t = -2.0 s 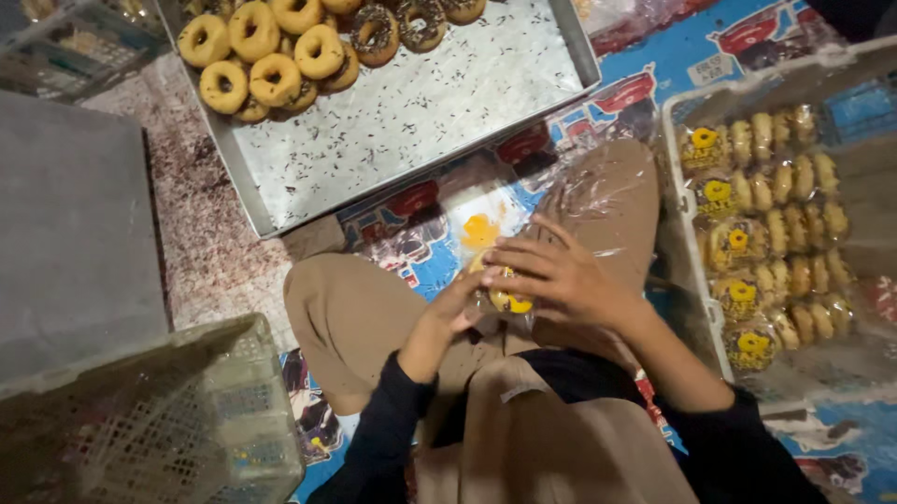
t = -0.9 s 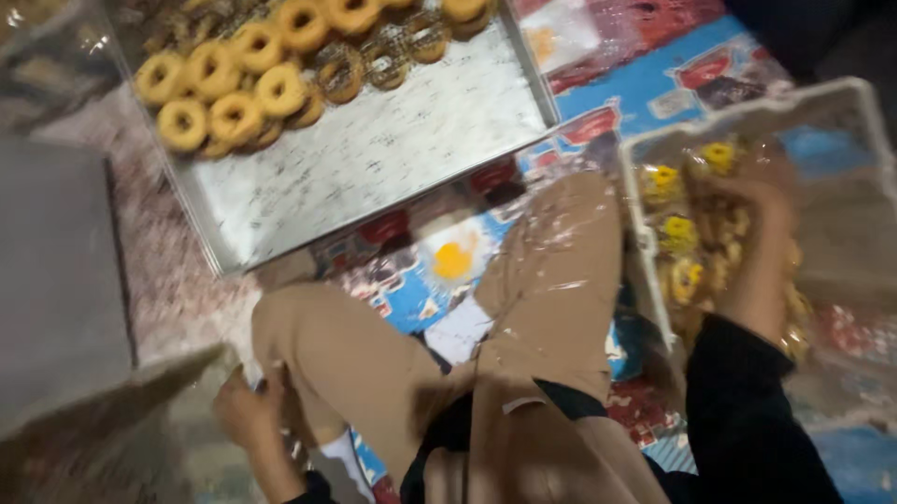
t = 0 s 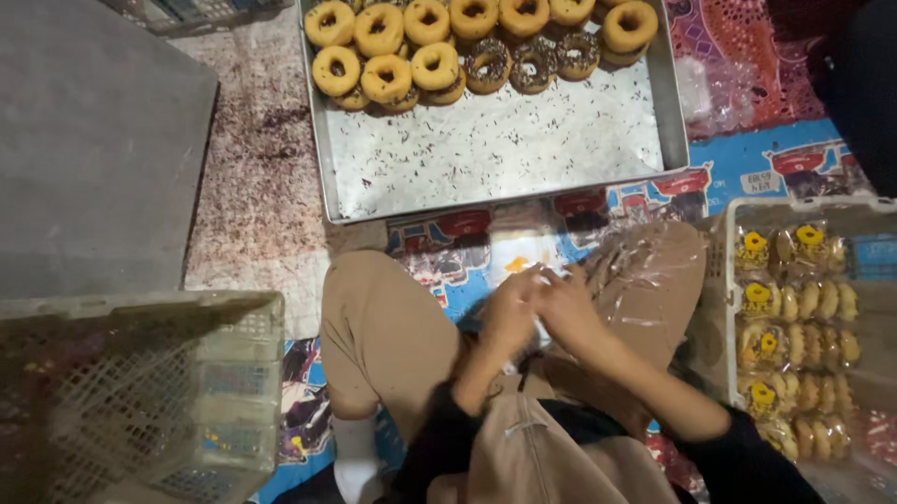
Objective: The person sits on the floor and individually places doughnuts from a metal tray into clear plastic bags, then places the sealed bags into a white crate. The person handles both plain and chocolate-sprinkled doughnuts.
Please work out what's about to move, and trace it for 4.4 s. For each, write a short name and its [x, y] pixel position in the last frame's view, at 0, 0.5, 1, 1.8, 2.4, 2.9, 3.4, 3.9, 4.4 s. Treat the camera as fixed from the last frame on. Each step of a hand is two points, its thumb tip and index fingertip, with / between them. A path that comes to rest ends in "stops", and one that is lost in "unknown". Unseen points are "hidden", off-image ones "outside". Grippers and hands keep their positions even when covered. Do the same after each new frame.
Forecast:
sprinkled doughnut 1: [435, 66] [437, 82] [451, 177] [477, 281] [503, 333] [458, 298] [425, 312] [401, 308] [393, 306]
clear bag with yellow logo 1: [533, 301] [335, 279] [352, 255] [467, 289] [506, 329] [458, 302] [423, 305] [400, 301] [390, 300]
left hand: [545, 284]/[541, 269] [302, 274]/[314, 264] [310, 260]/[333, 228] [446, 266]/[442, 248] [500, 320]/[501, 321] [439, 336]/[408, 303] [390, 286]/[393, 284] [362, 272]/[366, 276] [350, 272]/[353, 271]
right hand: [528, 287]/[520, 274] [426, 110]/[411, 68] [446, 207]/[452, 152] [499, 309]/[496, 298] [519, 318]/[511, 303] [450, 326]/[446, 276] [435, 273]/[432, 272] [406, 252]/[408, 263] [401, 253]/[401, 257]

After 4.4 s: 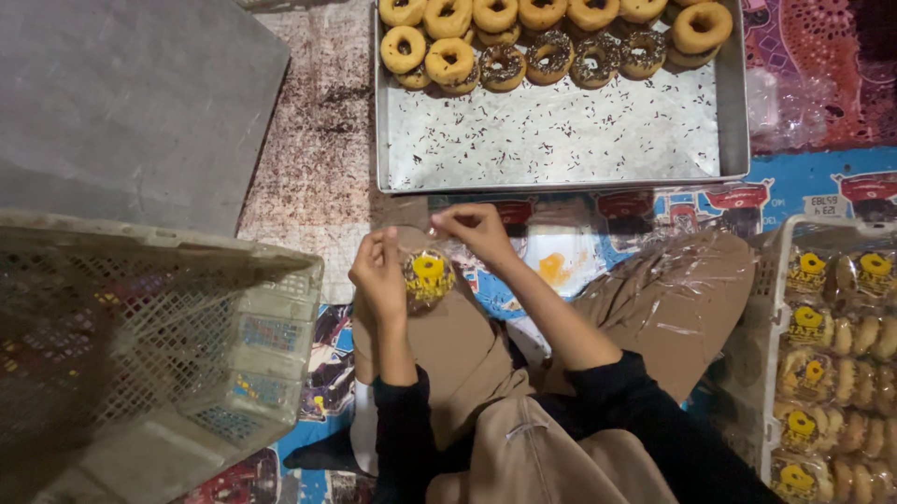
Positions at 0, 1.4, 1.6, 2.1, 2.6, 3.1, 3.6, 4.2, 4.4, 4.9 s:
sprinkled doughnut 1: [426, 274] hidden [483, 227] stops
sprinkled doughnut 2: [450, 60] [450, 60] [445, 47] [479, 177] [442, 233] [535, 336] [540, 358] [472, 321] [499, 329] [503, 347]
clear bag with yellow logo 1: [425, 266] hidden [483, 227] stops
clear bag with yellow logo 2: hidden [490, 216] [372, 225] [382, 212] [439, 233] [533, 330] [541, 349] [472, 314] [500, 321] [504, 339]
left hand: [391, 230]/[394, 231] [459, 218]/[456, 199] [345, 216]/[353, 206] [347, 213]/[353, 192] [422, 241]/[415, 195] [516, 292]/[518, 275] [521, 307]/[534, 295] [464, 296]/[468, 275] [480, 298]/[485, 267] [492, 314]/[494, 299]
right hand: [442, 219]/[441, 224] [504, 268]/[489, 220] [437, 76]/[437, 57] [473, 193]/[484, 134] [480, 275]/[485, 231] [523, 290]/[522, 266] [545, 309]/[533, 291] [604, 236]/[610, 230] [538, 299]/[544, 280] [507, 314]/[507, 299]

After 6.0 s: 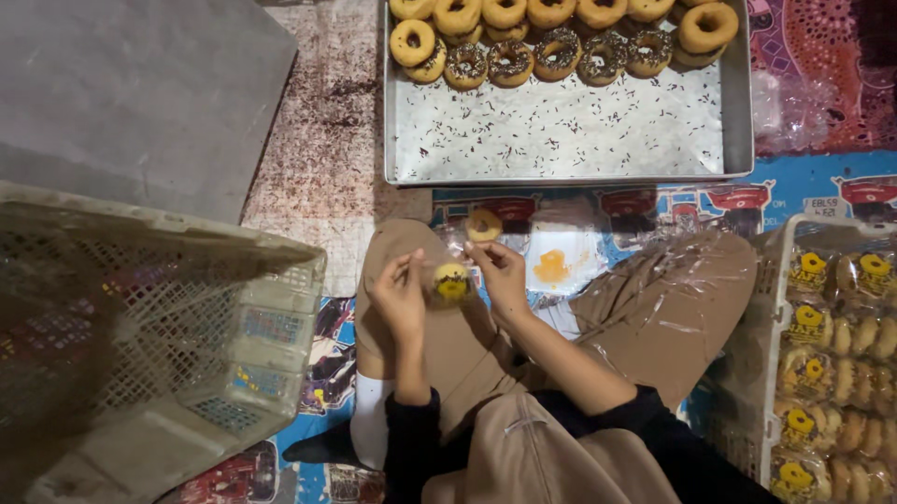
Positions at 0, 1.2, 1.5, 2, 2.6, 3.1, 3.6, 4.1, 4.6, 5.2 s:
sprinkled doughnut 2: [450, 283] [477, 226] stops
sprinkled doughnut 3: [708, 27] [708, 27] [708, 27] [703, 23] [571, 259] [561, 276] [575, 308] [544, 312] [483, 267] [436, 261]
clear bag with yellow logo 2: [448, 277] [477, 226] stops
clear bag with yellow logo 3: hidden [588, 225] [455, 192] [514, 251] [562, 255] [558, 275] [569, 300] [542, 306] [481, 267] [436, 258]
left hand: [419, 261]/[419, 261] [617, 266]/[617, 242] [431, 164]/[441, 156] [491, 236]/[517, 238] [539, 240]/[567, 228] [539, 244]/[544, 238] [580, 292]/[580, 278] [549, 283]/[548, 281] [493, 293]/[478, 267] [420, 244]/[406, 240]
right hand: [473, 256]/[469, 258] [588, 264]/[604, 235] [595, 124]/[590, 107] [689, 46]/outside [588, 285]/[638, 224] [595, 296]/[588, 290] [595, 282]/[604, 259] [579, 260]/[576, 247] [478, 291]/[494, 241] [471, 241]/[466, 240]

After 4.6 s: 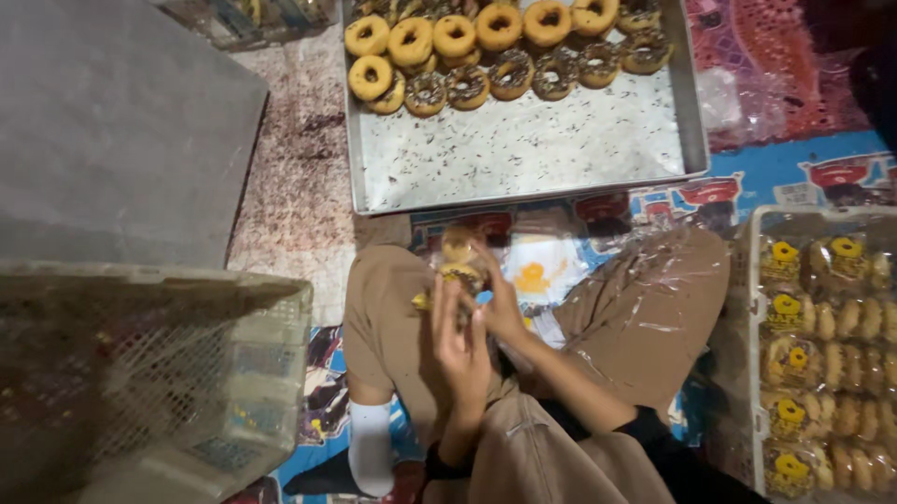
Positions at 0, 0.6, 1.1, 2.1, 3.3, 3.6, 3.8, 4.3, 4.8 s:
sprinkled doughnut 3: [460, 277] [416, 274] [428, 321] [438, 243] stops
sprinkled doughnut 4: [370, 77] [370, 77] [370, 77] [370, 77] [370, 77] [370, 77] [370, 77] [350, 51] [414, 248]
clear bag with yellow logo 3: [460, 277] [417, 272] [429, 321] [438, 243] stops
clear bag with yellow logo 4: hidden hidden [410, 278] [513, 285] [479, 261] [451, 161] [312, 230] [311, 236] [405, 248]
left hand: [463, 303]/[448, 278] [394, 260]/[381, 256] [406, 329]/[382, 326] [493, 235]/[505, 242] [472, 255]/[478, 248] [425, 238]/[386, 213] [268, 232]/[274, 213] [277, 245]/[300, 222] [374, 247]/[377, 206]
right hand: [455, 301]/[468, 251] [446, 253]/[442, 252] [448, 288]/[453, 281] [536, 260]/[540, 243] [485, 295]/[475, 267] [427, 251]/[410, 187] [347, 171]/[337, 163] [357, 75]/[350, 22] [430, 270]/[436, 224]

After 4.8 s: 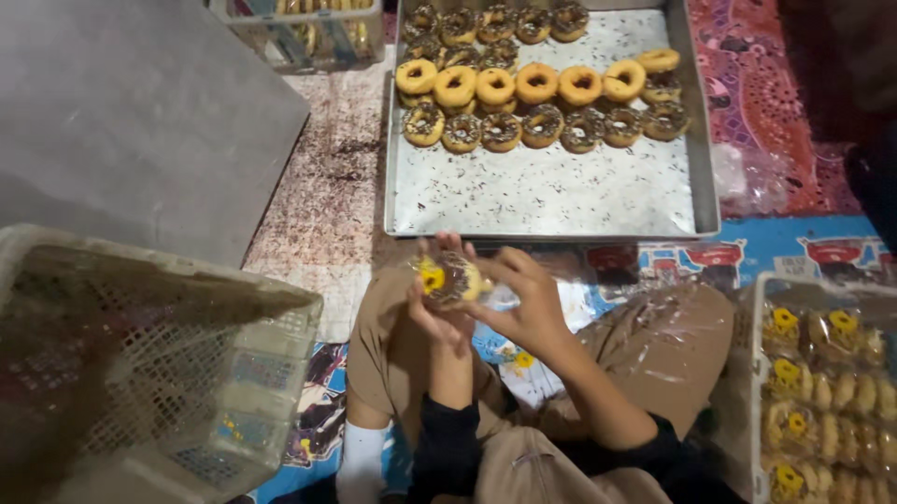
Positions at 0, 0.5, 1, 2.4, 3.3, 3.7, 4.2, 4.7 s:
sprinkled doughnut 3: [454, 278] [454, 278] [454, 278] [454, 278] [454, 278] [454, 278] [444, 274] [638, 367]
sprinkled doughnut 4: [451, 280] [507, 311] [541, 372] [462, 303] [445, 274] [476, 352] [536, 323] [647, 374]
clear bag with yellow logo 3: [454, 278] [454, 278] [454, 278] [454, 278] [454, 278] [454, 278] [444, 274] [638, 367]
clear bag with yellow logo 4: [443, 279] [502, 311] [539, 362] [460, 299] [446, 278] [474, 353] [536, 323] [647, 374]
left hand: [412, 275]/[418, 237] [466, 288]/[463, 267] [525, 326]/[537, 321] [458, 307]/[453, 281] [426, 296]/[422, 295] [445, 342]/[438, 337] [464, 286]/[452, 273] [636, 342]/[655, 356]
right hand: [466, 303]/[478, 259] [525, 337]/[522, 328] [549, 330]/[556, 311] [612, 312]/[608, 266] [480, 285]/[477, 288] [505, 345]/[502, 325] [545, 324]/[544, 298] [655, 393]/[706, 338]

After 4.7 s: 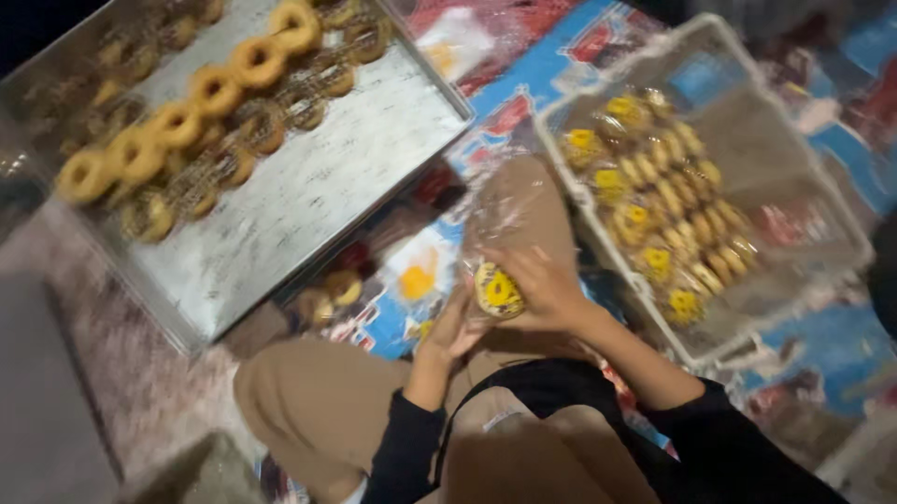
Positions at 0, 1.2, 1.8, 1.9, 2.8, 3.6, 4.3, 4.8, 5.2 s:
sprinkled doughnut 1: [342, 287] [347, 304] [615, 189] [671, 180] [679, 206] stops
sprinkled doughnut 2: [317, 307] [330, 312] [629, 193] [686, 178] [668, 206] stops
sprinkled doughnut 3: [489, 291] [658, 156] stops
sprinkled doughnut 4: [500, 290] [644, 164] stops
sprinkled doughnut 5: [228, 162] [228, 162] [228, 162] [228, 162] [228, 162] [228, 162] [226, 182] [284, 329] [321, 320]
clear bag with yellow logo 1: [342, 287] [347, 304] [615, 189] [671, 180] [679, 206] stops
clear bag with yellow logo 2: [317, 307] [330, 312] [629, 193] [686, 178] [668, 206] stops
clear bag with yellow logo 3: [489, 291] [658, 156] stops
clear bag with yellow logo 4: [500, 290] [644, 164] stops
clear bag with yellow logo 5: [423, 330] [423, 330] [423, 330] [427, 329] [461, 316] [383, 283] [225, 367] [287, 300] [339, 287]
left hand: [468, 278]/[494, 272] [347, 309]/[333, 272] [501, 273]/[480, 241] [470, 286]/[439, 265] [364, 312]/[371, 308] [369, 311]/[364, 292] [129, 423]/[141, 383] [196, 341]/[188, 295] [273, 318]/[264, 289]
right hand: [495, 322]/[496, 249] [669, 184]/[686, 158] [609, 210]/[650, 156] [653, 192]/[698, 144] [414, 295]/[404, 291] [386, 319]/[350, 310] [229, 199]/[236, 154] [310, 348]/[287, 305] [325, 342]/[311, 342]

